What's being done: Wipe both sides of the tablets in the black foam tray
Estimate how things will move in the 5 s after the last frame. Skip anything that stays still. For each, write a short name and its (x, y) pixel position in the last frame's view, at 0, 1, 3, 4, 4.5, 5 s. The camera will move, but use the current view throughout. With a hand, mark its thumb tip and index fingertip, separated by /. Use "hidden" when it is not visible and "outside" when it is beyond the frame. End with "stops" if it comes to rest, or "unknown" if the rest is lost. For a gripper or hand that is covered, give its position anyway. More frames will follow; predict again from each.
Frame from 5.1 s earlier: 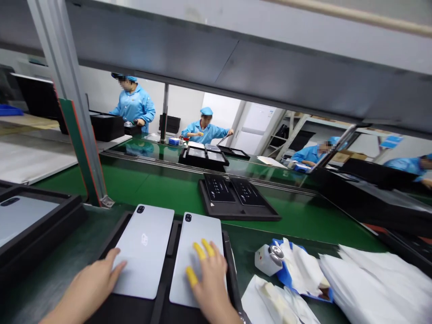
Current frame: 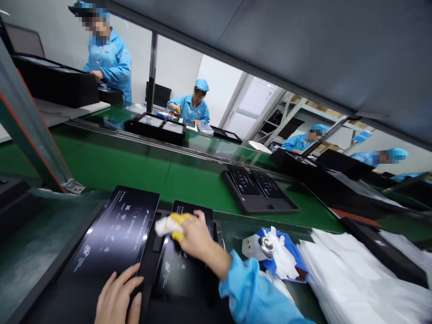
wadded white wiping cloth: (166, 226) (170, 297) (192, 252) (184, 271) (201, 194) (225, 211)
left hand: (139, 298)/(139, 277) (132, 295)/(135, 276) (157, 306)/(160, 277) (153, 302)/(165, 280) stops
right hand: (177, 235)/(173, 221) (184, 308)/(176, 286) (201, 263)/(199, 242) (188, 289)/(187, 267) (202, 201)/(205, 197) (225, 216)/(230, 211)

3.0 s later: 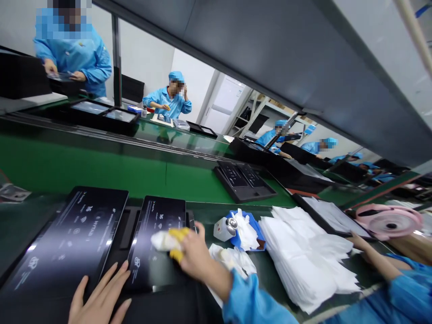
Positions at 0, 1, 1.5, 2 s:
wadded white wiping cloth: (164, 241) (153, 259) (173, 185) (197, 199)
right hand: (174, 249)/(170, 231) (158, 275)/(155, 254) (174, 192)/(177, 188) (197, 203)/(202, 198)

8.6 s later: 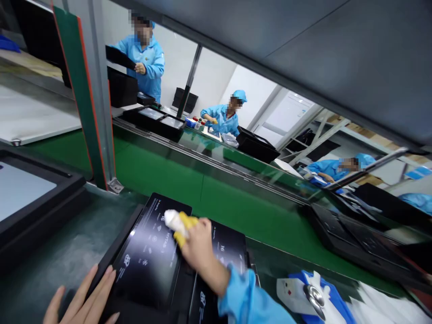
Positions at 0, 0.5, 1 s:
wadded white wiping cloth: (175, 221) (168, 192) (134, 246)
right hand: (177, 237)/(179, 221) (170, 197)/(172, 190) (145, 255)/(145, 243)

